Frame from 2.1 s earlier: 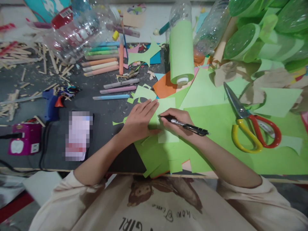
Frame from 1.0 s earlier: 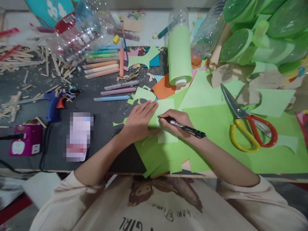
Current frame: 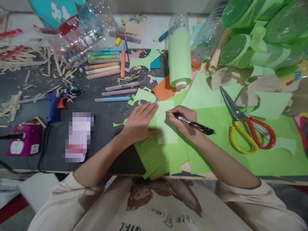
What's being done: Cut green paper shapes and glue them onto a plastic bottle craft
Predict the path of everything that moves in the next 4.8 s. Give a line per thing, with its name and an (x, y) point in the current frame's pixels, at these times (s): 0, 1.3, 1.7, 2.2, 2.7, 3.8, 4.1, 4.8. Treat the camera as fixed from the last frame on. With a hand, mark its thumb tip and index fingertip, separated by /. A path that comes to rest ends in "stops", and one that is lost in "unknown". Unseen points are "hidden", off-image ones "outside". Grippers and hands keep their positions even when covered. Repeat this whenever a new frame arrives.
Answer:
black marker pen: (192, 123) (204, 108) (201, 107) (205, 106) (206, 107) (209, 113) (186, 120) (203, 114)
folded light green paper piece: (167, 123) (167, 123) (167, 123) (167, 123) (167, 123) (167, 123) (167, 123) (166, 111)
left hand: (159, 131)/(157, 107) (160, 131)/(157, 106) (160, 132)/(157, 106) (161, 132)/(157, 107) (160, 132)/(157, 106) (160, 132)/(157, 107) (160, 132)/(157, 107) (160, 124)/(156, 104)
right hand: (170, 114)/(168, 119) (176, 106)/(180, 110) (173, 108)/(180, 114) (175, 106)/(183, 114) (178, 107)/(184, 115) (183, 101)/(179, 107) (172, 108)/(168, 104) (178, 108)/(184, 92)

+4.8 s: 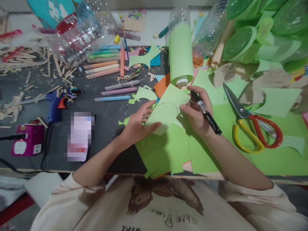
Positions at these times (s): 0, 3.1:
folded light green paper piece: (167, 110) (153, 109)
left hand: (161, 123)/(156, 103) (152, 111)/(157, 117)

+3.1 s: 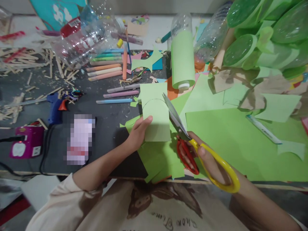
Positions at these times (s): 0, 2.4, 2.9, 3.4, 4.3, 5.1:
folded light green paper piece: (155, 112) (156, 121) (155, 121) (155, 118) (156, 113) (151, 112)
left hand: (155, 115)/(158, 120) (159, 121)/(158, 118) (159, 119)/(160, 114) unknown

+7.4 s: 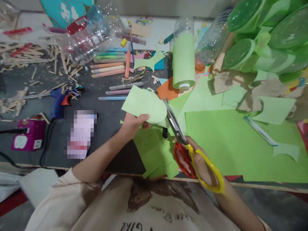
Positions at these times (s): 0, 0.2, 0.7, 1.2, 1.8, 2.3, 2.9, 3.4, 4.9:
black marker pen: (165, 132) (165, 132) (165, 132) (165, 132) (165, 132) (165, 132) (164, 120) (173, 116) hidden
folded light green paper piece: (144, 106) (144, 104) (147, 100) (146, 99) (147, 96) (152, 92) (145, 93) (152, 101) (163, 114)
scissors with red and yellow handles: (187, 146) (188, 146) (189, 146) (188, 145) (227, 121) (233, 122) stops
left hand: (151, 116)/(149, 114) (150, 116)/(148, 114) (148, 111)/(144, 105) (149, 111)/(144, 103) (148, 104)/(144, 107) (153, 101)/(148, 105) (143, 98)/(146, 96) (149, 103)/(148, 106) (160, 116)/(161, 109)
right hand: (196, 156)/(173, 143) (196, 156)/(174, 143) (197, 156)/(175, 144) (190, 153)/(176, 145) (228, 126)/(228, 117) (171, 118)/(168, 114) (161, 120)/(162, 106) (175, 111)/(171, 112) (166, 119)/(166, 110)

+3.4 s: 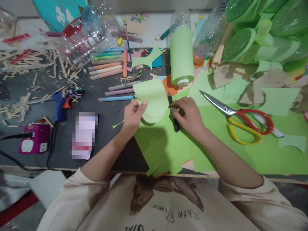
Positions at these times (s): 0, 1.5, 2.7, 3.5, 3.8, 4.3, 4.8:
black marker pen: (173, 113) hidden hidden hidden hidden (161, 99) (161, 99)
folded light green paper piece: (152, 99) (163, 112) (162, 115) (161, 112) (163, 106) (168, 124) (169, 123)
left hand: (148, 102)/(148, 105) (160, 113)/(161, 107) (162, 115)/(164, 115) (155, 110)/(156, 112) (157, 110)/(156, 107) (152, 109)/(158, 109) (154, 113)/(162, 113)
right hand: (175, 108)/(171, 109) (166, 116)/(166, 107) (165, 116)/(164, 117) (169, 111)/(166, 110) (171, 110)/(169, 96) (170, 110)/(165, 112) (169, 113)/(165, 111)

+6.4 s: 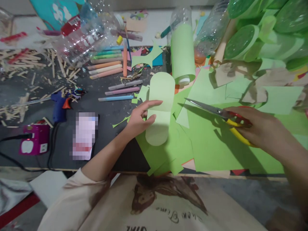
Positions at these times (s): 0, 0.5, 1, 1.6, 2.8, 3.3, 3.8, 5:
folded light green paper piece: (160, 109) (161, 109) (165, 111) (165, 110) (167, 114) (166, 116) (166, 115) (147, 101)
scissors with red and yellow handles: (228, 118) (219, 125) (214, 125) (211, 125) (206, 129) (207, 129) (204, 130) (231, 113)
left hand: (154, 116)/(162, 104) (160, 116)/(163, 104) (161, 119)/(167, 107) (161, 120)/(167, 106) (161, 123)/(170, 107) (162, 124)/(169, 106) (160, 124)/(170, 107) (143, 101)/(143, 92)
right hand: (232, 124)/(222, 114) (215, 136)/(208, 122) (209, 136)/(201, 124) (205, 136)/(199, 124) (200, 139)/(196, 125) (201, 139)/(196, 125) (198, 139)/(193, 128) (220, 116)/(226, 109)

